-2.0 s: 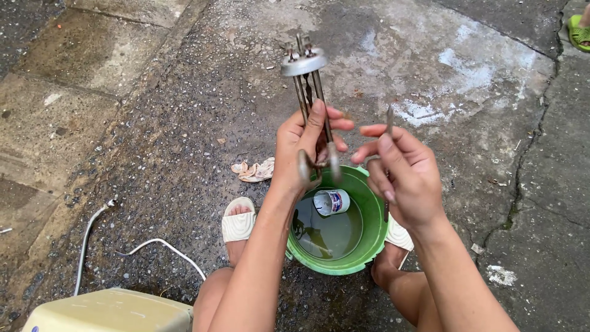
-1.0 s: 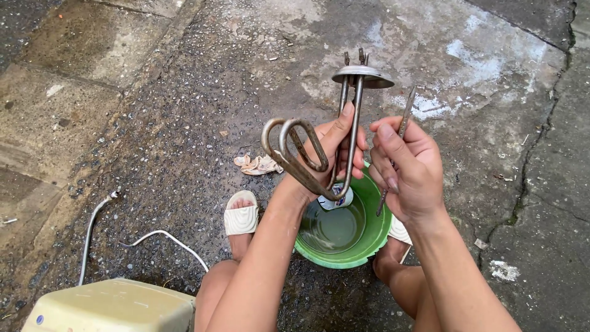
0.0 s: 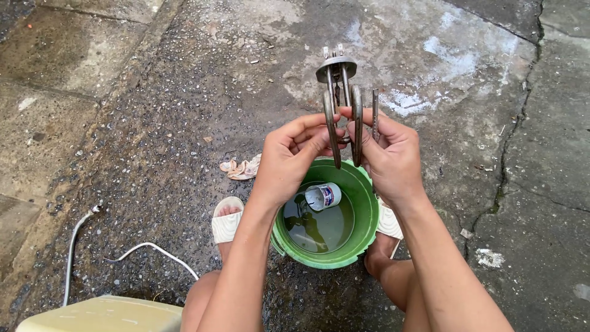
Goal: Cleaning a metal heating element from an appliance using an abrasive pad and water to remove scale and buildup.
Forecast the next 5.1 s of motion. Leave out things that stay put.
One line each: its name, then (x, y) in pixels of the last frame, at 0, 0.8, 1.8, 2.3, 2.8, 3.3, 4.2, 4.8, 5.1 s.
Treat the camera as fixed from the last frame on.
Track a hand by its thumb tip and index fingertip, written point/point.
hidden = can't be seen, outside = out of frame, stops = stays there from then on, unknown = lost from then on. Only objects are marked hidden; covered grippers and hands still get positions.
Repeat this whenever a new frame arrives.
metal heating element: (341, 106) (339, 107) (299, 116) (289, 113) (268, 115) (267, 114) (270, 119) (266, 120) (255, 126)
thin metal scraping tool: (375, 124) (371, 131) (374, 148) (371, 137) (326, 140) (309, 152) (314, 152) (312, 157) (317, 161)
left hand: (333, 131)/(338, 113) (345, 150)/(342, 132) (296, 108)/(313, 113) (311, 106)/(294, 103) (282, 105)/(270, 92) (277, 105)/(267, 92) (279, 111)/(269, 104) (276, 111)/(270, 106) (258, 111)/(260, 112)
right hand: (345, 123)/(339, 110) (350, 135)/(347, 122) (344, 136)/(340, 133) (375, 143)/(363, 116) (345, 163)/(331, 148) (335, 177)/(315, 164) (332, 174)/(318, 167) (328, 178)/(318, 174) (335, 180)/(322, 176)

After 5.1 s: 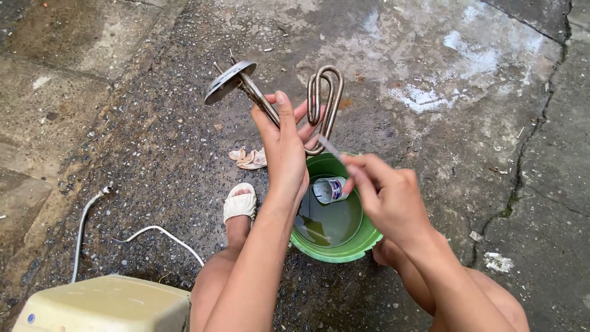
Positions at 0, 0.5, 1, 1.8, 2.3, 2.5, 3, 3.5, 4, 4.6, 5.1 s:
metal heating element: (272, 113) (282, 112) (266, 114) (265, 116) (284, 129) (287, 134) (289, 141) (289, 136) (295, 132) (287, 135) (288, 134)
thin metal scraping tool: (334, 151) (342, 141) (334, 156) (323, 140) (324, 133) (319, 130) (324, 122) (330, 123) (337, 125) (339, 122) (347, 122)
left hand: (277, 97)/(277, 98) (295, 94)/(283, 81) (270, 99)/(271, 98) (267, 97)/(272, 104) (311, 114)/(299, 124) (317, 118)/(309, 125) (318, 119)/(321, 125) (318, 119)/(325, 120) (324, 119)/(325, 126) (312, 118)/(298, 130) (316, 115)/(297, 126)
right hand: (351, 172)/(338, 167) (358, 162)/(343, 156) (341, 177)/(327, 172) (340, 160)/(325, 154) (339, 154)/(326, 147) (336, 153)/(323, 147) (338, 142)/(328, 137) (345, 142)/(332, 139) (350, 149)/(338, 143) (356, 138)/(341, 135) (362, 142)/(349, 135)

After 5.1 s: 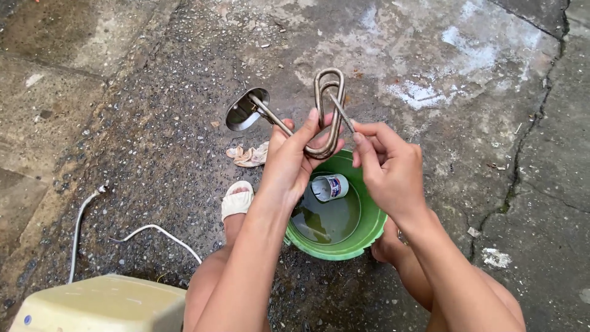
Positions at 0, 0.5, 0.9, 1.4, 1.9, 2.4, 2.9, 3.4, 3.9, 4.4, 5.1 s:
metal heating element: (286, 129) (280, 120) (281, 129) (314, 135) (309, 129) (284, 128) (281, 130) (256, 132) (276, 146) (279, 148) (267, 150)
thin metal scraping tool: (345, 116) (336, 123) (344, 119) (332, 128) (355, 122) (336, 131) (324, 129) (338, 185) hidden hidden hidden
left hand: (313, 110)/(295, 121) (301, 102)/(282, 104) (304, 116)/(296, 125) (317, 144)/(321, 142) (315, 114)/(317, 130) (296, 100)/(288, 117) (293, 102)/(285, 119) (267, 98)/(260, 118) (294, 114)/(284, 135) (299, 117)/(285, 134) (287, 127)/(272, 144)
right hand: (360, 137)/(347, 130) (352, 150)/(340, 149) (362, 140)/(349, 133) (347, 154)/(336, 154) (370, 142)/(362, 119) (352, 155)/(336, 148) (343, 157)/(326, 146) (344, 196)/(338, 193) (347, 231)/(344, 230) (339, 218)/(337, 206) outside

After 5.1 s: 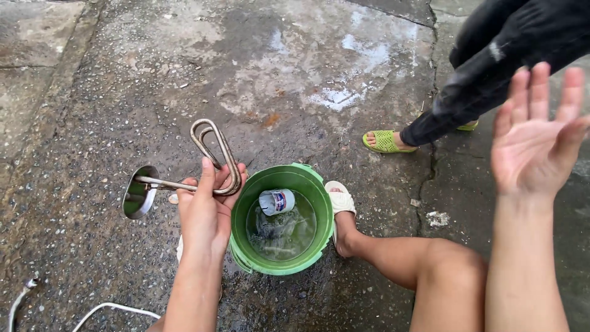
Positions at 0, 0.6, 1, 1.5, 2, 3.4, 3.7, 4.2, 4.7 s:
metal heating element: (192, 187) (198, 183) (190, 180) (183, 180) (187, 179) (242, 165) (245, 165) (234, 166) (230, 166)
dark red sandpaper sheet: hidden (410, 149) (323, 171) (301, 192) (292, 196) (291, 143) (278, 158) (270, 160) (273, 151)
left hand: (205, 160)/(196, 180) (212, 156)/(201, 175) (198, 152)/(193, 168) (191, 151)/(187, 168) (194, 150)/(191, 167) (257, 156)/(245, 175) (283, 157)/(268, 154) (264, 151)/(259, 156) (260, 150)/(255, 155)
right hand: (584, 123)/(576, 72) (383, 165)/(370, 139) (332, 178)/(307, 173) (313, 189)/(286, 195) (287, 210)/(281, 197) (297, 142)/(297, 122) (283, 164)/(284, 127) (274, 169)/(270, 142) (299, 146)/(282, 129)

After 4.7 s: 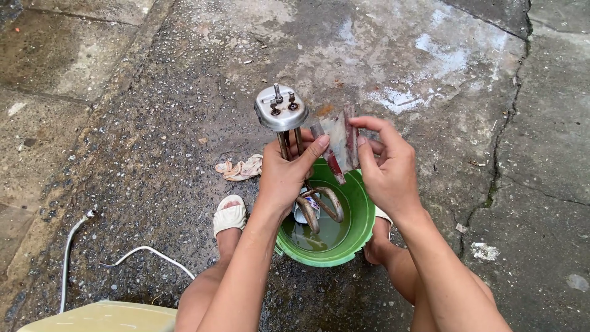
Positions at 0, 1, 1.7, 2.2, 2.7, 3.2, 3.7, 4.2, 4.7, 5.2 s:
metal heating element: (291, 148) (291, 146) (293, 149) (311, 155) (296, 150) (294, 148) (287, 144) (274, 142) stops
dark red sandpaper sheet: (337, 141) (342, 137) (347, 144) (352, 149) (352, 136) (348, 135) (354, 132) (352, 130) (356, 131) (350, 135)
left hand: (325, 137)/(318, 142) (322, 135)/(317, 144) (316, 140)/(311, 149) (337, 156)/(313, 147) (319, 146)/(302, 130) (324, 149)/(312, 140) (314, 145)/(304, 132) (307, 149)/(305, 135) (308, 150)/(301, 136) (303, 147)/(300, 136)
right hand: (364, 142)/(352, 120) (360, 138)/(365, 118) (384, 130)/(375, 124) (381, 128)/(370, 124) (399, 121)/(388, 116) (394, 125)/(385, 119) (411, 122)/(402, 115) (409, 122)/(399, 114) (414, 122)/(405, 114) (392, 131)/(393, 121)

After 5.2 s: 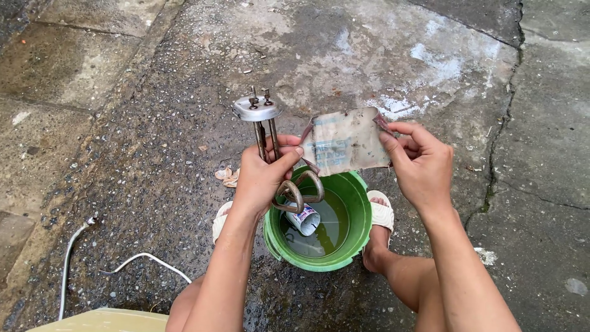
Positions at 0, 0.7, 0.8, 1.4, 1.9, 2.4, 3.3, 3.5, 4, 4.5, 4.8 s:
metal heating element: (268, 148) (263, 146) (264, 147) (279, 150) (319, 180) (304, 165) (299, 159) (301, 161) (302, 159) (301, 161) (295, 155)
dark red sandpaper sheet: (346, 141) (349, 137) (348, 137) (336, 140) (351, 198) (352, 181) (351, 173) (352, 179) (351, 167) (347, 169) (339, 160)
left hand: (301, 153)/(297, 143) (298, 146)/(294, 137) (299, 147)/(295, 136) (311, 142)/(308, 142) (337, 195)/(323, 203) (333, 178)/(330, 167) (334, 166)/(331, 153) (336, 170)/(333, 154) (336, 165)/(333, 152) (337, 167)/(334, 154) (329, 161)/(326, 149)
right hand: (386, 137)/(387, 127) (397, 126)/(393, 125) (396, 125)/(392, 124) (373, 141)/(376, 125) (358, 163)/(349, 151) (359, 165)/(357, 154) (359, 161)/(360, 145) (362, 164)/(361, 151) (361, 162)/(357, 144) (362, 166)/(357, 150) (361, 163)/(354, 145)

